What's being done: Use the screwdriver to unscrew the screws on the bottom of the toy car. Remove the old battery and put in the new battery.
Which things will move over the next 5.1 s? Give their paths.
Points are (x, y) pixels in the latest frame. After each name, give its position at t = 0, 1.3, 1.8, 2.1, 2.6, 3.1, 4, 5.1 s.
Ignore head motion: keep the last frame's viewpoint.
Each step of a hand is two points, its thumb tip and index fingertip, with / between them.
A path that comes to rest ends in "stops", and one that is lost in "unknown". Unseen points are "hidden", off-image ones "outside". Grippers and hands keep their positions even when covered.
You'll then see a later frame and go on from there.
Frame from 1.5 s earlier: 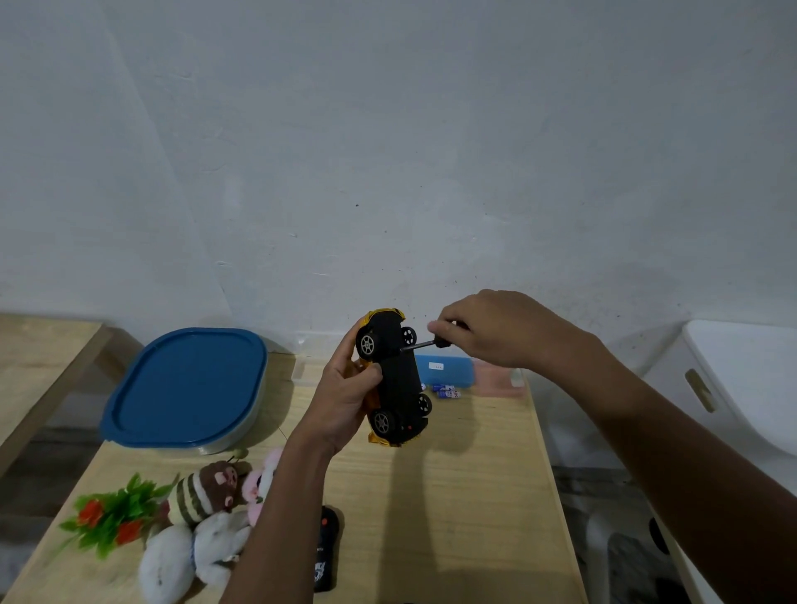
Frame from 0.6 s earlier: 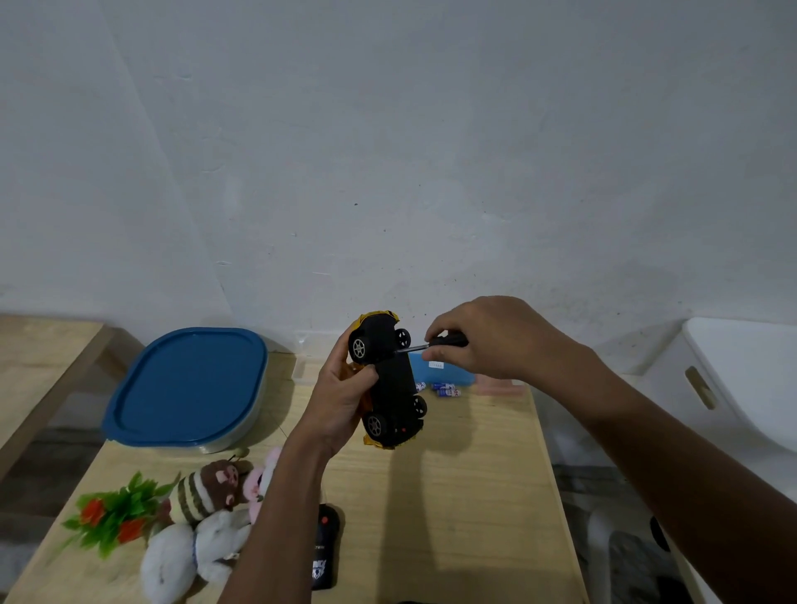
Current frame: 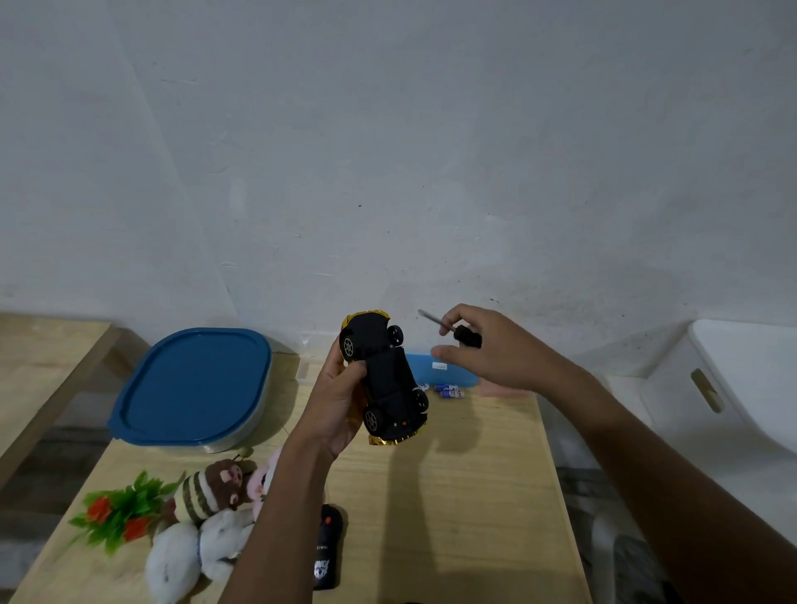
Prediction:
yellow and black toy car: (384, 377) (391, 388) (396, 389) stops
black-handled screwdriver: (456, 330) (511, 455) (514, 463) (513, 460) (507, 461) (515, 488) stops
black battery cover: (389, 372) (476, 462) (483, 471) (479, 476) stops
left hand: (381, 363)/(383, 330) (385, 380)/(390, 347) (391, 380)/(395, 347) (389, 384)/(397, 350) (384, 384)/(388, 352) (391, 384)/(393, 349) (390, 379)/(393, 347) (385, 369)/(392, 343)
right hand: (433, 346)/(440, 335) (481, 459)/(484, 462) (488, 469)/(495, 474) (500, 467)/(497, 464) (498, 466)/(502, 460) (487, 409)/(488, 400) (399, 384)/(407, 381) (405, 382)/(411, 367)

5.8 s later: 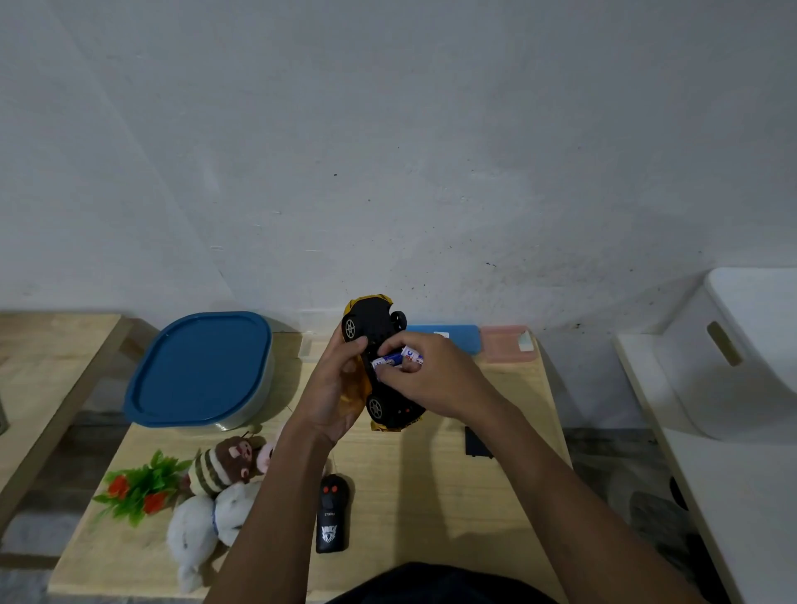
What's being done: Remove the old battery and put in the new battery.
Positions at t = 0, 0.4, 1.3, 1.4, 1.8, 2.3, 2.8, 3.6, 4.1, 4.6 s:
yellow and black toy car: (382, 362) (383, 366) (377, 367) (376, 368) (373, 361) (377, 358) (378, 357) (380, 358) (382, 361) (393, 382)
blue and white AA battery: (410, 355) (407, 354) (439, 353) (442, 371) (427, 367) (426, 359) (434, 360) (423, 356) (454, 360) (469, 377)
blue and white AA battery: (387, 361) (388, 363) (441, 359) (436, 361) (420, 369) (416, 361) (424, 359) (411, 353) (449, 353) (462, 376)
blue and white AA battery: hidden hidden (377, 371) (376, 370) (379, 366) (383, 364) (389, 360) (386, 360) (444, 343) (456, 361)
left hand: (371, 339)/(382, 314) (374, 341)/(382, 316) (353, 324)/(378, 319) (352, 324)/(376, 324) (364, 339)/(355, 303) (370, 332)/(350, 290) (367, 331)/(350, 292) (367, 330)/(352, 293) (369, 335)/(353, 298) (384, 354)/(382, 326)
right hand: (377, 365)/(378, 353) (372, 374)/(378, 359) (435, 319)/(423, 338) (425, 333)/(411, 342) (392, 362)/(391, 366) (399, 361)/(397, 374) (403, 361)/(403, 361) (379, 355)/(389, 347) (437, 326)/(419, 324) (451, 343)/(445, 357)

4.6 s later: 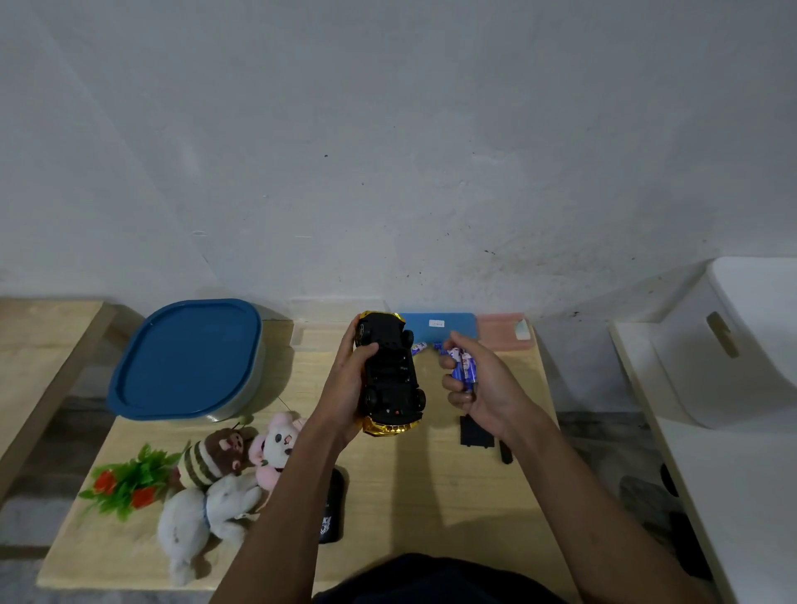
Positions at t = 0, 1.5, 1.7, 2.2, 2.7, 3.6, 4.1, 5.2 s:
yellow and black toy car: (387, 374) (415, 450) stops
blue and white AA battery: (467, 371) (544, 384) hidden hidden hidden (511, 325) (508, 335) (511, 316)
blue and white AA battery: (460, 370) hidden hidden hidden hidden hidden hidden (504, 327)
blue and white AA battery: (453, 355) hidden hidden hidden hidden hidden (503, 331) (503, 331)
left hand: (379, 347)/(376, 316) (443, 354)/(445, 349) (486, 355)/(481, 344) (485, 343)/(493, 348) (483, 347)/(489, 347) (483, 341)/(485, 346) (483, 343)/(481, 347) (469, 333)/(468, 341)
right hand: (448, 335)/(442, 350) (523, 373)/(516, 375) (512, 352)/(517, 335) (508, 341)/(506, 315) (507, 334)/(512, 330) (492, 321)/(494, 325) (503, 332)/(502, 324) (507, 348)/(508, 332)

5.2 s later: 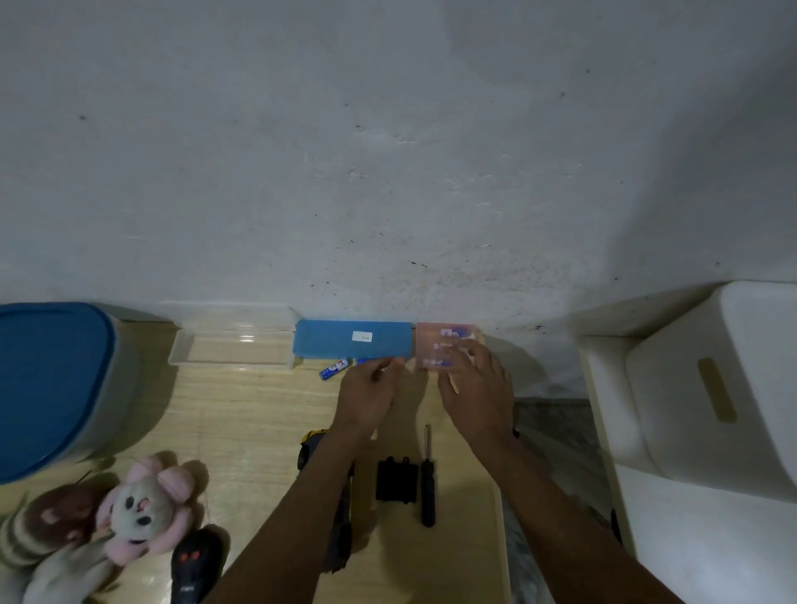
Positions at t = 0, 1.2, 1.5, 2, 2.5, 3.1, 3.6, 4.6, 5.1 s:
yellow and black toy car: (327, 499) (289, 431) (281, 420) (253, 431) (247, 425) (244, 402) (243, 403) (217, 441) (213, 434)
blue and white AA battery: hidden (266, 432) (239, 437) (222, 433) (222, 417) (222, 391) (220, 392) (188, 438) (182, 433)
blue and white AA battery: (369, 361) (369, 361) (369, 361) (369, 361) (369, 361) (369, 361) (342, 376) (189, 464) (192, 447)
left hand: (397, 358)/(398, 363) (235, 403)/(294, 406) (220, 405)/(273, 390) (197, 413)/(230, 374) (198, 402)/(226, 373) (197, 378)/(214, 354) (196, 381)/(215, 358) (167, 422)/(183, 389) (165, 420)/(182, 383)
right hand: (445, 375)/(450, 351) (289, 438)/(294, 434) (261, 438)/(261, 423) (239, 432)/(260, 415) (255, 427)/(264, 396) (382, 380)/(383, 369) (338, 373)/(337, 361) (173, 471)/(168, 468) (149, 467)/(165, 433)

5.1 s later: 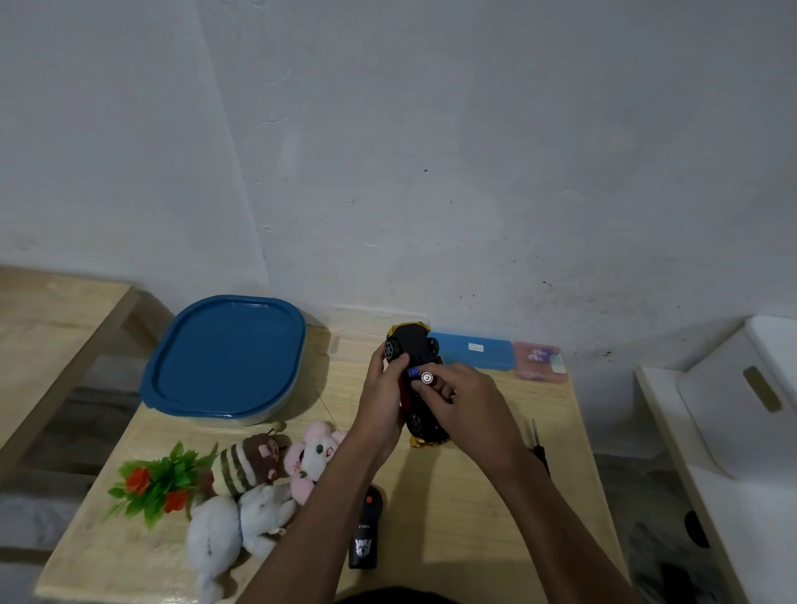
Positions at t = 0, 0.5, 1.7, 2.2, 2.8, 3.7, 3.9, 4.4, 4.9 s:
yellow and black toy car: (417, 384) (415, 381) (396, 376) (382, 375) (384, 382) (398, 379) (398, 379) (412, 387) (456, 421)
blue and white AA battery: (417, 370) (416, 368) (392, 366) (378, 363) (380, 367) (396, 366) (397, 365) (411, 374) (455, 408)
blue and white AA battery: (426, 379) (420, 379) (396, 376) (382, 374) (384, 378) (399, 376) (400, 376) (414, 386) (456, 420)
blue and white AA battery: (455, 370) (455, 370) (458, 370) (444, 370) (449, 369) (410, 384) (407, 387) (418, 398) (459, 433)
left hand: (408, 359)/(411, 339) (402, 359)/(404, 340) (379, 356)/(380, 339) (363, 355)/(365, 340) (365, 357)/(368, 341) (381, 357)/(383, 339) (380, 355)/(384, 338) (395, 362)/(401, 345) (442, 394)/(447, 376)
right hand: (415, 380)/(415, 364) (408, 379)/(432, 348) (438, 369)/(458, 372) (443, 379)/(436, 384) (446, 372)/(445, 363) (417, 379)/(424, 376) (414, 384)/(422, 387) (436, 397)/(434, 394) (522, 473)/(541, 450)

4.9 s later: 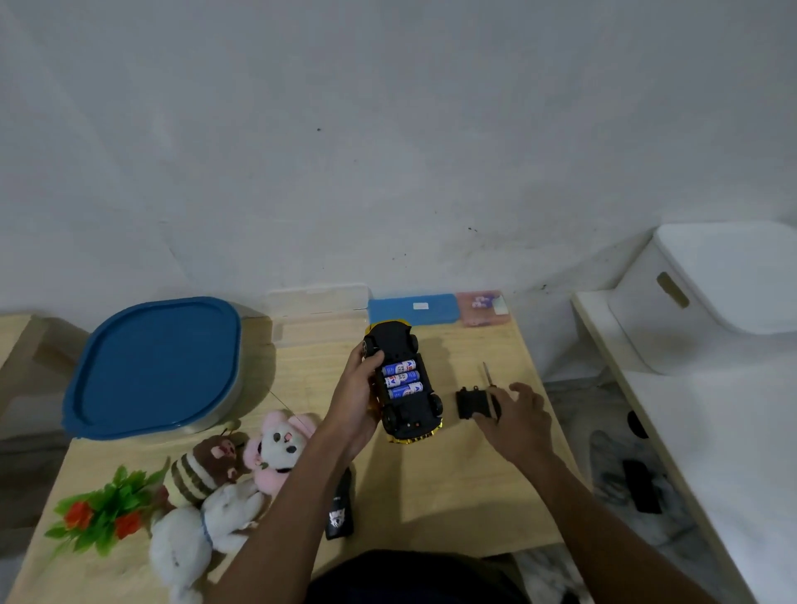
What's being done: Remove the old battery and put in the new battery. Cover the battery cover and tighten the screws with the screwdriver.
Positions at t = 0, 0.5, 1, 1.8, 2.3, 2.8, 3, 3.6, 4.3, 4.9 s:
yellow and black toy car: (401, 380) (410, 380) (397, 381) (387, 408) (390, 405) (404, 395) (416, 390) (446, 373) (433, 354) (434, 354)
black-handled screwdriver: (492, 390) (492, 390) (492, 390) (492, 390) (492, 390) (492, 390) (492, 390) (494, 390) (483, 338) (482, 336)
black battery cover: (472, 402) (476, 398) (433, 363) (386, 409) (386, 410) (404, 398) (420, 390) (458, 366) (446, 350) (446, 348)
left hand: (383, 357)/(387, 338) (394, 356)/(397, 338) (379, 350)/(387, 333) (374, 370)/(386, 354) (374, 370)/(386, 352) (391, 380)/(398, 346) (405, 377)/(410, 344) (434, 361)/(433, 329) (423, 345)/(419, 315) (423, 343)/(417, 312)
right hand: (477, 413)/(492, 389) (470, 408)/(481, 386) (449, 361)/(445, 362) (410, 389)/(400, 378) (396, 388)/(404, 375) (408, 374)/(411, 366) (448, 363)/(439, 364) (495, 398)/(502, 399) (477, 338)/(484, 350) (477, 337)/(487, 348)

